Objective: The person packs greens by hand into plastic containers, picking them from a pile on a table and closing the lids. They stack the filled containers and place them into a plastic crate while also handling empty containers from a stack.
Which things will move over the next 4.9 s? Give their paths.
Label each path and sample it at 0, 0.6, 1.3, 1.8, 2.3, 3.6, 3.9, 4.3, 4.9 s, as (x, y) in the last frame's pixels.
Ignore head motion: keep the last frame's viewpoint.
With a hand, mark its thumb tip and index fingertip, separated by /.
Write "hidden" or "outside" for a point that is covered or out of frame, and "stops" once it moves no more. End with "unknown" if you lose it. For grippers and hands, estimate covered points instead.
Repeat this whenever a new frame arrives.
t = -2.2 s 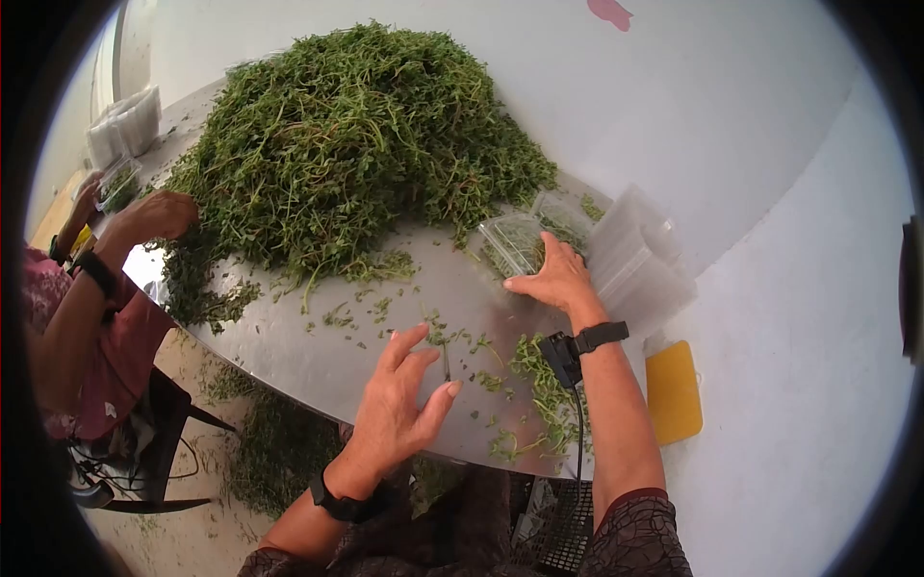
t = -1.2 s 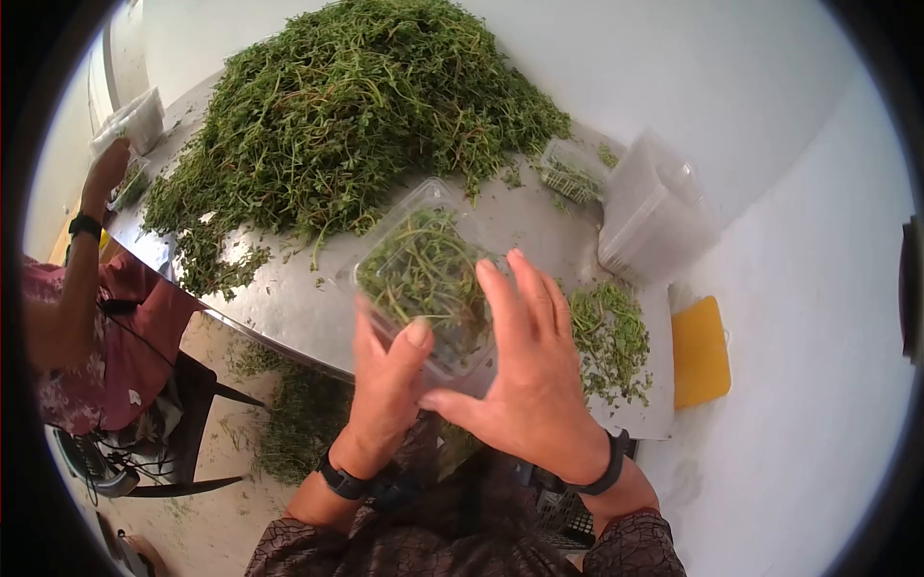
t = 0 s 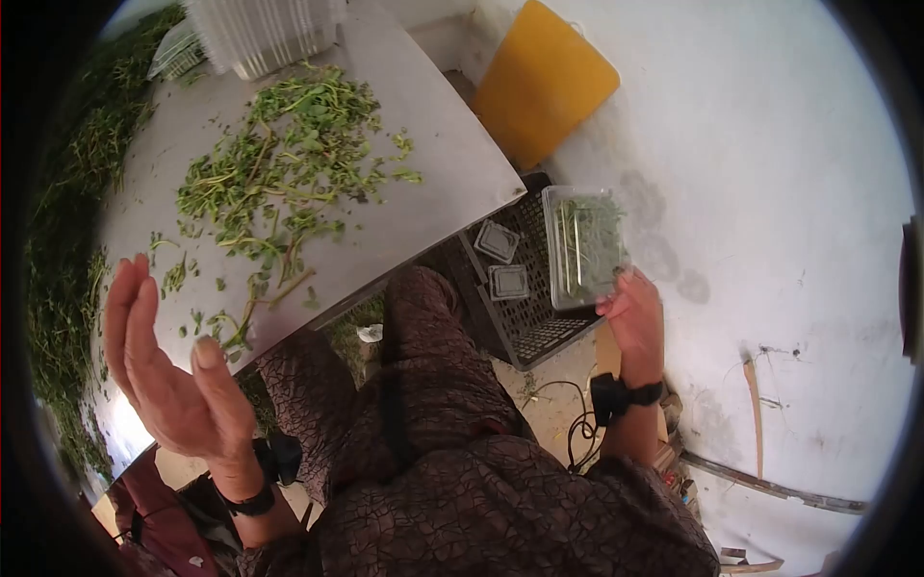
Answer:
clear clamshell container filled with greens: (585, 247) (523, 278) hidden hidden hidden hidden hidden hidden hidden
clear clamshell container filled with greens: (179, 52) (179, 52) (179, 52) (179, 52) (179, 52) (177, 36) (95, 128) (68, 299) (97, 282)
left hand: (189, 334)/(143, 275) (244, 288)/(199, 236) (298, 298)/(219, 257) (302, 322)/(235, 264) (182, 368)/(144, 341) (153, 383)/(137, 334) (177, 364)/(139, 338) (110, 409)/(85, 377) (102, 347)/(95, 322)
right hand: (626, 274)/(611, 259) (535, 285)/(536, 289) (513, 289)/(520, 284) (579, 222)/(571, 232) (177, 176)/(161, 162) (168, 67)/(164, 68) (136, 140)/(130, 140) (145, 261)/(135, 256) (126, 236)/(161, 249)

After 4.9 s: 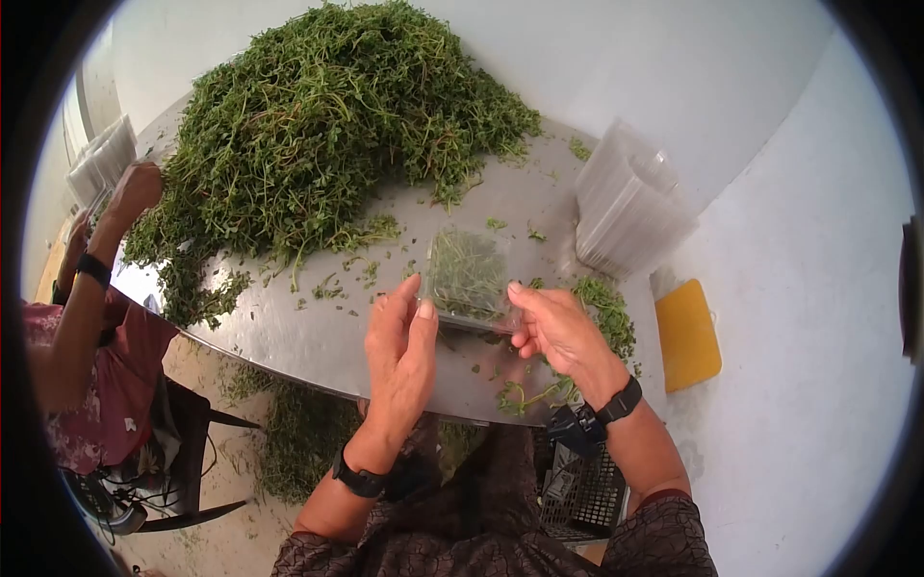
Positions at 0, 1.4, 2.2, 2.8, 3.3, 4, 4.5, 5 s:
clear clamshell container filled with greens: (469, 278) (627, 391) (611, 491) (572, 476) (562, 448) (556, 432) (556, 435) hidden
left hand: (429, 311)/(416, 282) (581, 447)/(569, 381) (589, 408)/(592, 393) (597, 421)/(576, 390) (610, 425)/(583, 390) (609, 429)/(584, 394) (613, 431)/(587, 391) (602, 444)/(598, 398)
right hand: (513, 286)/(510, 313) (652, 440)/(630, 397) (615, 502)/(610, 501) (577, 479)/(573, 485) (563, 453)/(572, 457) (554, 453)/(555, 458) (551, 468)/(549, 469) (542, 482)/(543, 482)

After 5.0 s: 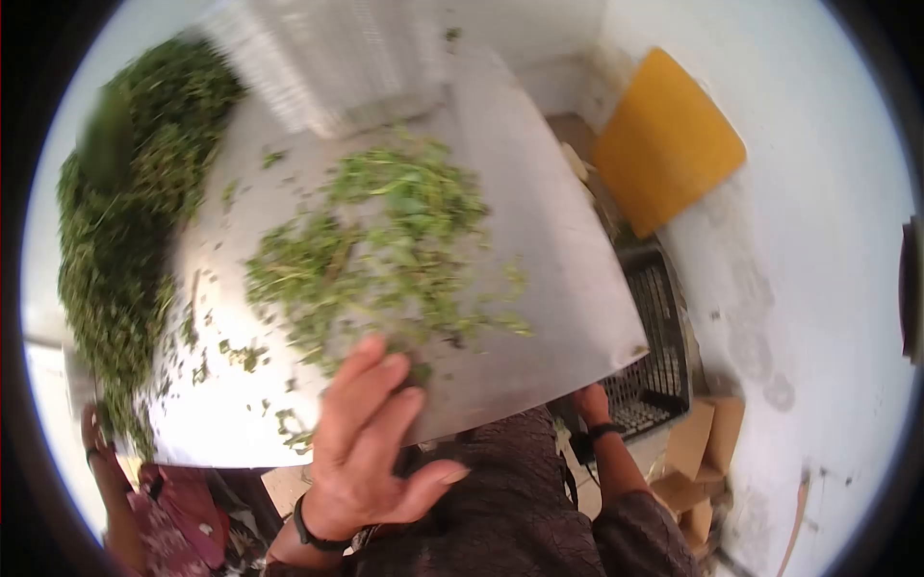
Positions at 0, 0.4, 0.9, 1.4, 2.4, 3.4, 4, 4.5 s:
left hand: (464, 465)/(409, 394) (445, 475)/(394, 409) (266, 518)/(231, 478) (175, 412)/(165, 401) (192, 408)/(177, 404) stops
right hand: (571, 383)/(575, 379) (630, 356)/(635, 346) (698, 344)/(711, 309) (516, 351)/(541, 276) outside outside outside outside

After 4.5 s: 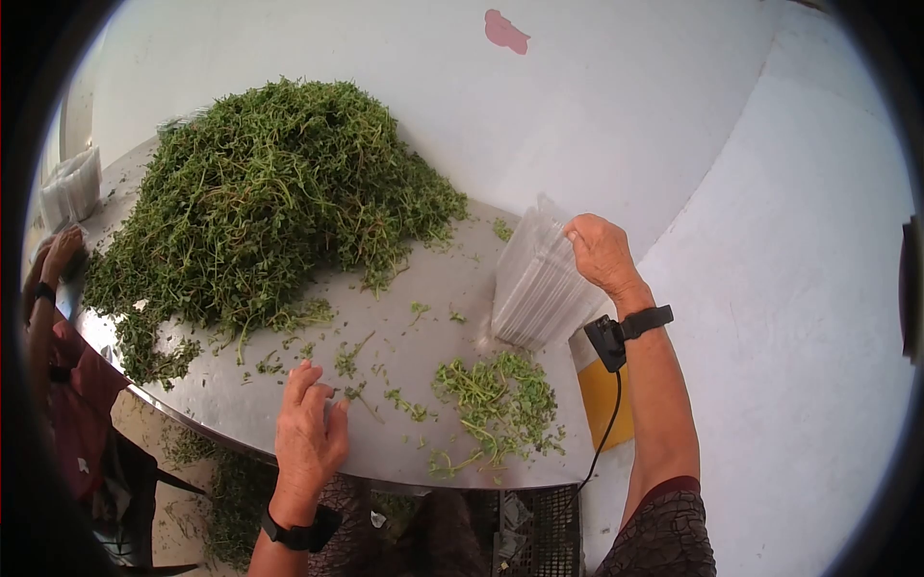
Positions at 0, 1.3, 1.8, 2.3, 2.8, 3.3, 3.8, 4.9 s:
empty clear clamshell container: hidden (490, 243) (337, 433) (348, 459) (352, 456) (353, 442) (362, 443) (320, 405)
empty clear clamshell container: (553, 234) (501, 240) (366, 402) (377, 422) (379, 422) (380, 417) (391, 411) (478, 368)
right hand: (572, 234)/(570, 236) (503, 314)/(515, 304) (357, 504)/(363, 495) (386, 519)/(388, 510) (404, 512)/(395, 501) (417, 495)/(401, 485) (452, 467)/(443, 455) (510, 460)/(513, 452)

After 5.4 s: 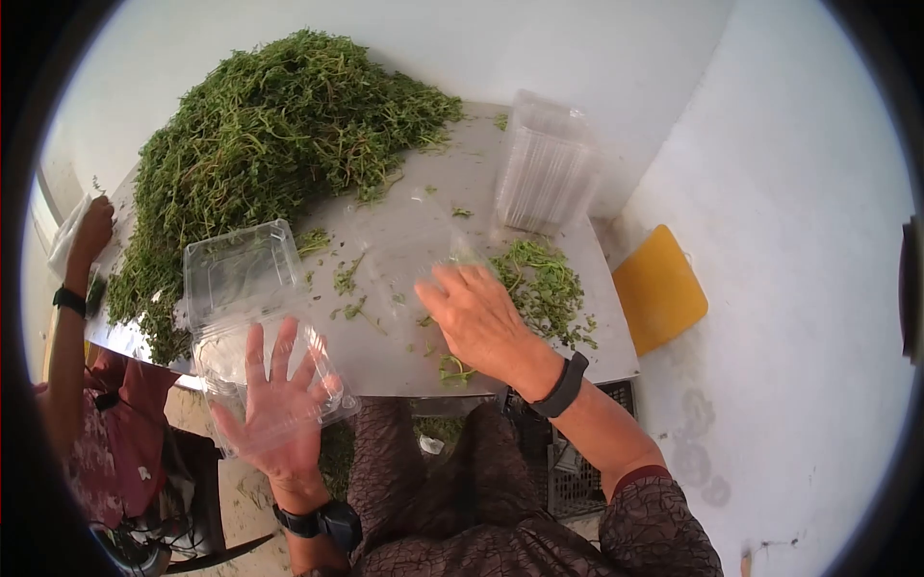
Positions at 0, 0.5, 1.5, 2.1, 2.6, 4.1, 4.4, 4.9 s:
empty clear clamshell container: (260, 332) (291, 333) (279, 339) (270, 332) (266, 342) (330, 337) (335, 340) (337, 330)
empty clear clamshell container: (419, 252) (411, 241) (411, 241) (391, 241) (439, 213) (437, 204) stops
left hand: (208, 403)/(258, 323) (225, 390)/(285, 317) (220, 398)/(277, 324) (216, 400)/(270, 327) (216, 400)/(268, 328) (289, 370)/(312, 357) (296, 363)/(313, 353) (302, 357)/(310, 349)
right hand: (447, 318)/(433, 297) (470, 418)/(454, 377) (487, 307)/(486, 260) (435, 281)/(424, 232) (454, 262)/(457, 241) (429, 354)/(414, 332) (437, 336)/(433, 292) (446, 333)/(445, 298)

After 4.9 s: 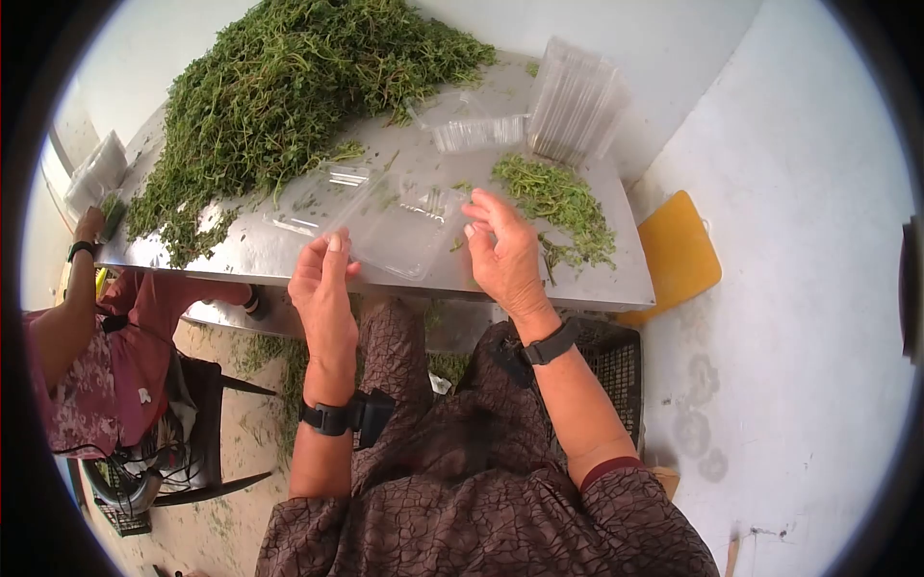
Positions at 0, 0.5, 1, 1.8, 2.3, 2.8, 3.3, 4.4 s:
empty clear clamshell container: (370, 219) (361, 201) (371, 188) stops
handful of green sprigs: hidden hidden hidden (541, 156) (520, 170) (523, 164) (515, 185) (476, 103)
left hand: (333, 239)/(341, 235) (343, 245)/(340, 247) (354, 261)/(333, 230) (381, 252)/(405, 221) (388, 257)/(413, 224) (387, 262)/(414, 236) (389, 265)/(404, 230) (402, 271)/(413, 233)
right hand: (476, 229)/(478, 194) (474, 225)/(476, 203) (477, 220)/(475, 204) (516, 189)/(523, 174) (520, 181)/(539, 166) (532, 163)/(537, 164) (516, 188)/(528, 177) (480, 101)/(474, 105)

